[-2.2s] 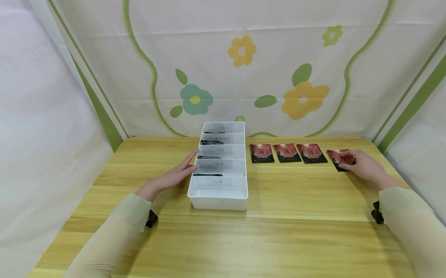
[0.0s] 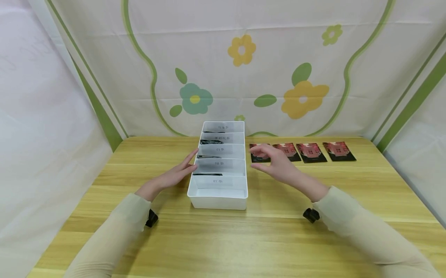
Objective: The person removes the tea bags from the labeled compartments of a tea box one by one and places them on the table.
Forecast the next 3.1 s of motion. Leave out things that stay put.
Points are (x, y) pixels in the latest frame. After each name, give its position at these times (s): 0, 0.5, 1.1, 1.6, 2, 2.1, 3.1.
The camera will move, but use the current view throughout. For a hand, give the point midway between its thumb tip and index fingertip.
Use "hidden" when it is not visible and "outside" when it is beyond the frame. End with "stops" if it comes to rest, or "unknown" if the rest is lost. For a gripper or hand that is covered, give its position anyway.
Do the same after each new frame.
green tea bag: hidden hidden (207, 173) (207, 173) (206, 173) (207, 173) (243, 150)
right hand: (250, 160) (220, 172) (215, 179) (217, 177) (217, 175) (216, 174) (259, 142)

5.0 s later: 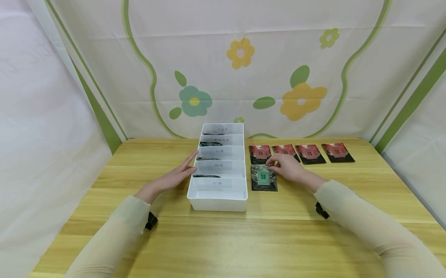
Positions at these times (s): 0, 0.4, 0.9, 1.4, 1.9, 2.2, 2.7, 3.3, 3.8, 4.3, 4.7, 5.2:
green tea bag: (206, 176) (206, 176) (206, 176) (206, 176) (206, 176) (206, 176) (207, 176) (212, 173) (228, 161) (264, 166) (292, 176) (299, 180)
right hand: (268, 168) (269, 169) (269, 166) (251, 160) (224, 170) (214, 176) (211, 180) (217, 172) (239, 153) (277, 157) (305, 168) (310, 170)

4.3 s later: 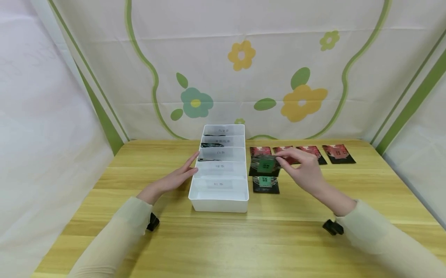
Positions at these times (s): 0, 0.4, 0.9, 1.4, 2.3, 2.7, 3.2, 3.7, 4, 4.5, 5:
green tea bag: (265, 166) (293, 176) (300, 180) stops
white tea bag: (210, 160) (210, 160) (210, 160) (210, 160) (210, 160) (210, 160) (210, 160) (210, 160) (210, 160) (211, 160) (218, 154)
right hand: (278, 158) (306, 168) (310, 170) (302, 172) (299, 167) (276, 163) (241, 159) (219, 161) (215, 163) (218, 161) (226, 150)

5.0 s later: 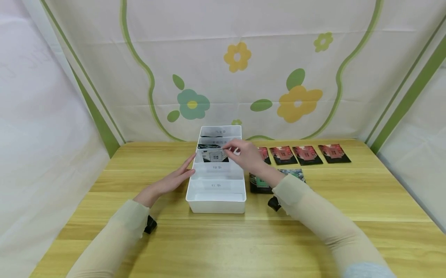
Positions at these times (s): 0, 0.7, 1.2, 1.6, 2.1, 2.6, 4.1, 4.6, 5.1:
white tea bag: (215, 155) (243, 151) (277, 157) (304, 164) (321, 169) (322, 176) stops
right hand: (223, 151) (256, 145) (294, 150) (322, 156) (335, 159) (332, 167) (314, 153) (263, 142) (225, 141)

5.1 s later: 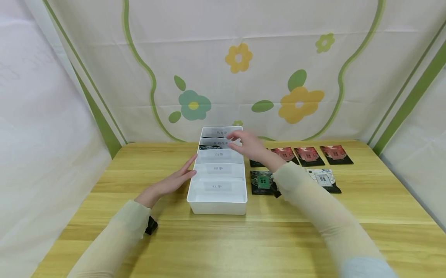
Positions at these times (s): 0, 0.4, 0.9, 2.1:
right hand: (227, 142) (215, 146) (215, 150) (217, 144)

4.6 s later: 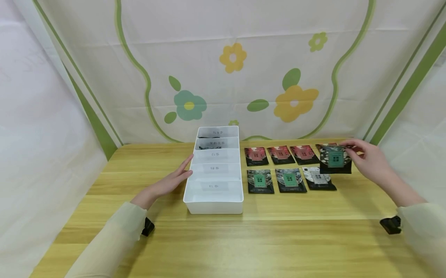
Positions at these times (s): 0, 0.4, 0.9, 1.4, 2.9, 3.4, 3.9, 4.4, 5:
dark green floral tea bag: (335, 159) (349, 169) (351, 174) (348, 177) stops
dark green floral tea bag: (209, 148) (209, 148) (209, 148) (209, 148) (209, 148) (209, 148) (209, 148) (209, 146) (218, 139)
right hand: (347, 148) (357, 157) (354, 163) (351, 167) (254, 143) (222, 143) (217, 148) (216, 150) (225, 134)

